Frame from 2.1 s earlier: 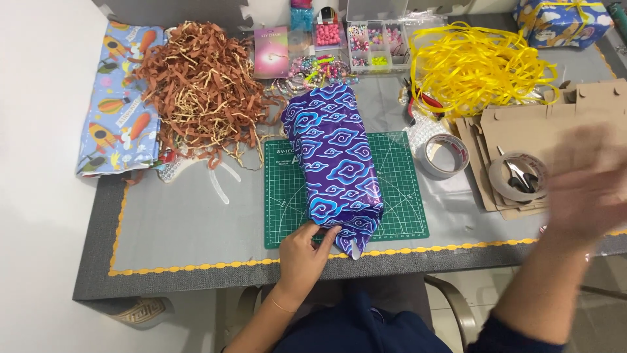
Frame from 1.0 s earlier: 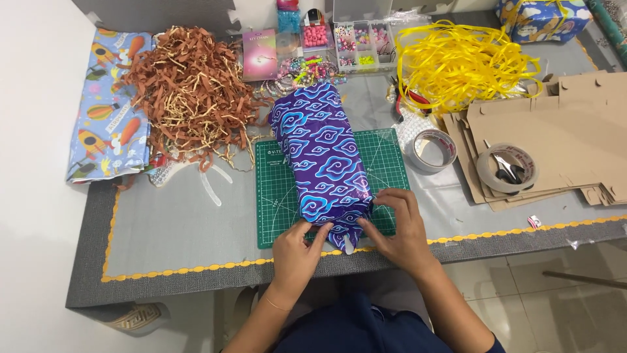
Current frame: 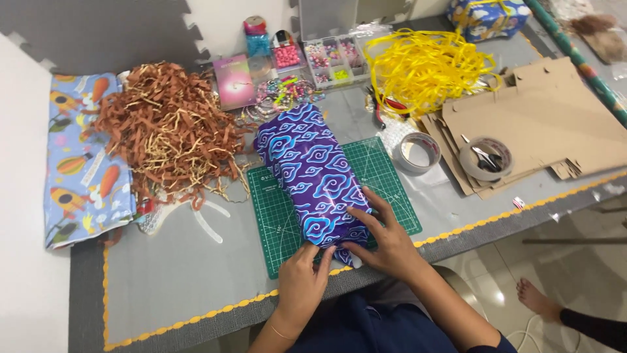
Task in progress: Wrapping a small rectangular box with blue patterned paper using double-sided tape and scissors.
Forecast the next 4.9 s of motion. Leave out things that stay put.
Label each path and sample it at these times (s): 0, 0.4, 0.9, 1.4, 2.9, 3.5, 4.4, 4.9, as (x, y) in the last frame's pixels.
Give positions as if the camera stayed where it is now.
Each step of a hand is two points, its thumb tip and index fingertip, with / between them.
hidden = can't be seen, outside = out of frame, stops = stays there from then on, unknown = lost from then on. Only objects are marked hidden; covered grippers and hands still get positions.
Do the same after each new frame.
left hand: (334, 251)/(327, 246) (336, 253)/(327, 247) (335, 258)/(325, 254) (336, 263)/(326, 249) (324, 256)/(305, 260) (332, 244)/(322, 231) (335, 237)/(319, 217) (328, 239)/(320, 212)
right hand: (345, 247)/(349, 211) (347, 250)/(352, 214) (347, 252)/(352, 218) (344, 252)/(348, 216) (352, 245)/(349, 218) (350, 224)/(346, 216) (361, 257)/(361, 258) (360, 247)/(360, 250)

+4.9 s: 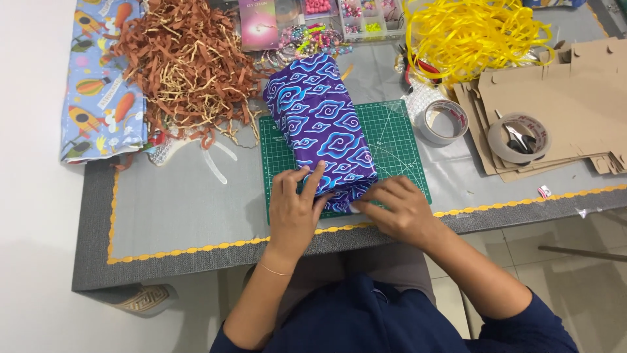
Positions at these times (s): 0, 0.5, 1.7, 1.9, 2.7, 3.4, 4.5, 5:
roll of clear tape: (519, 138) (519, 138) (519, 138) (519, 138) (519, 138) (519, 138) (522, 136) (481, 186)
left hand: (328, 196)/(323, 164) (334, 203)/(328, 168) (339, 199)/(329, 197) (326, 194)/(327, 196) (328, 191)/(327, 186) (335, 196)/(333, 195) (347, 186)/(342, 184) (385, 209)/(385, 198)
right hand: (357, 204)/(357, 208) (350, 184)/(353, 187) (352, 184)/(351, 189) (349, 187)/(352, 190) (348, 184)/(351, 188) (342, 186)/(351, 192) (502, 156)/(508, 142) (482, 211)/(482, 203)

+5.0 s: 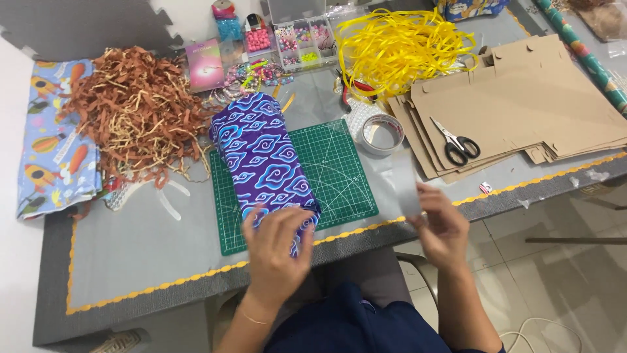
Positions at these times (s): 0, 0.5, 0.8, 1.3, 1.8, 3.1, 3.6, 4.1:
roll of clear tape: (407, 191) (351, 253) (337, 262) (341, 259) (371, 272) (364, 244) (363, 247) (362, 249)
black-handled scissors: (455, 143) (455, 143) (455, 143) (455, 143) (455, 143) (456, 143) (412, 217) (407, 222)
left hand: (312, 226)/(310, 215) (348, 289)/(351, 277) (343, 293)/(345, 284) (347, 284)/(356, 276) (376, 306)/(358, 273) (374, 247)/(375, 212) (370, 248)/(375, 218) (369, 252)/(375, 219)
right hand: (411, 215)/(410, 208) (375, 261)/(375, 255) (371, 280)/(373, 246) (378, 263)/(382, 259) (401, 274)/(401, 273) (465, 160)/(466, 144) (432, 235)/(416, 210) (427, 233)/(409, 213)

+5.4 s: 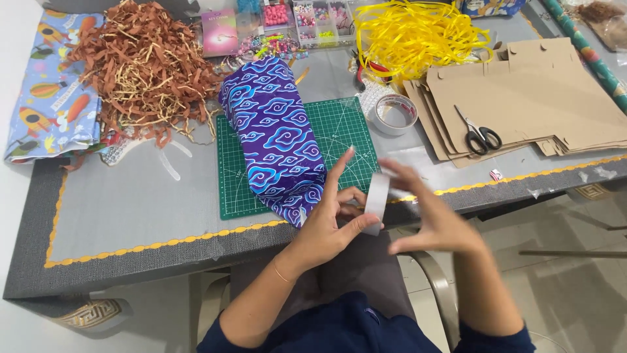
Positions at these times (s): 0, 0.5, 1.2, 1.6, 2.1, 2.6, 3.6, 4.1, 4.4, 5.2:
box wrapped in blue patterned paper: (273, 135) (273, 135) (273, 135) (273, 134) (271, 126) (271, 122) (269, 122) stops
roll of clear tape: (375, 204) (441, 149) stops
left hand: (377, 218)/(348, 149) (347, 245)/(344, 195) (325, 254)/(318, 198) (272, 191)/(272, 172) (274, 188)/(277, 178) (283, 182)/(275, 178) (285, 186)/(278, 177) (284, 190)/(279, 180) (286, 192)/(280, 180) (282, 191)/(275, 173)
right hand: (383, 260)/(383, 157) (427, 159)/(464, 118) (355, 215)/(356, 217) (326, 211)/(302, 207) (306, 178)/(304, 150) (307, 175)/(303, 154) (292, 172)/(291, 174) (291, 169)/(289, 161) (292, 169)/(292, 154) (287, 167)/(291, 156)

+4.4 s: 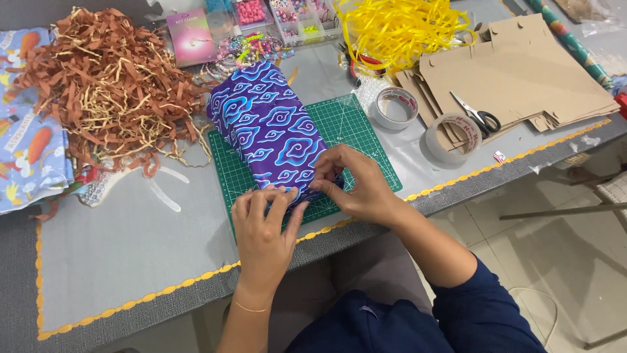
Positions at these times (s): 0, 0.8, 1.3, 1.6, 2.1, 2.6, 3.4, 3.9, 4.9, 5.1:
left hand: (306, 207)/(299, 196) (302, 207)/(294, 189) (303, 207)/(294, 192) (302, 208)/(294, 192) (301, 206)/(294, 191) (300, 208)/(292, 190) (302, 195)/(291, 191) (302, 194)/(294, 191) (253, 168)/(223, 174) (265, 132)/(237, 137)
right hand: (311, 182)/(312, 168) (308, 181)/(310, 169) (308, 183)/(312, 172) (307, 182)/(310, 172) (307, 181)/(311, 172) (307, 180)/(310, 173) (311, 181)/(315, 176) (316, 185)/(315, 181) (342, 142)/(327, 119) (311, 117)/(299, 113)

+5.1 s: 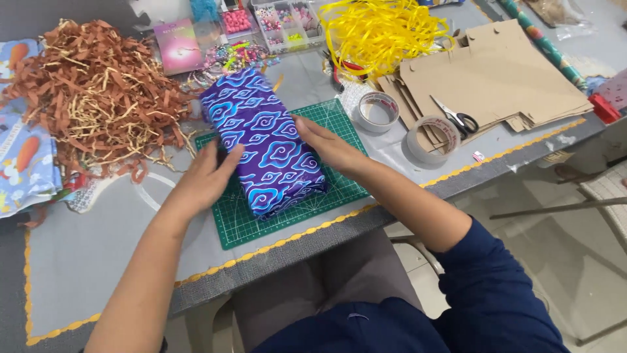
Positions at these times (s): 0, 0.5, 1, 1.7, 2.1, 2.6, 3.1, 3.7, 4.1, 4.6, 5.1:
box wrapped in blue patterned paper: (265, 143) (232, 80) (240, 89) (242, 92) (238, 92) (237, 95) (242, 103) (240, 100) stops
left hand: (250, 137)/(225, 142) (251, 135)/(183, 74) (256, 148)/(193, 91) (247, 144)/(184, 86) (249, 141)/(185, 89) (246, 140)/(208, 85) (243, 142)/(210, 91) (241, 143)/(214, 90) (244, 143)/(211, 90) stops
right hand: (294, 121)/(285, 117) (268, 95)/(284, 41) (265, 125)/(280, 65) (263, 131)/(277, 74) (263, 131)/(277, 73) (265, 133)/(267, 83) (264, 136)/(252, 123) (269, 153)/(251, 127) (272, 143)/(252, 125) stops

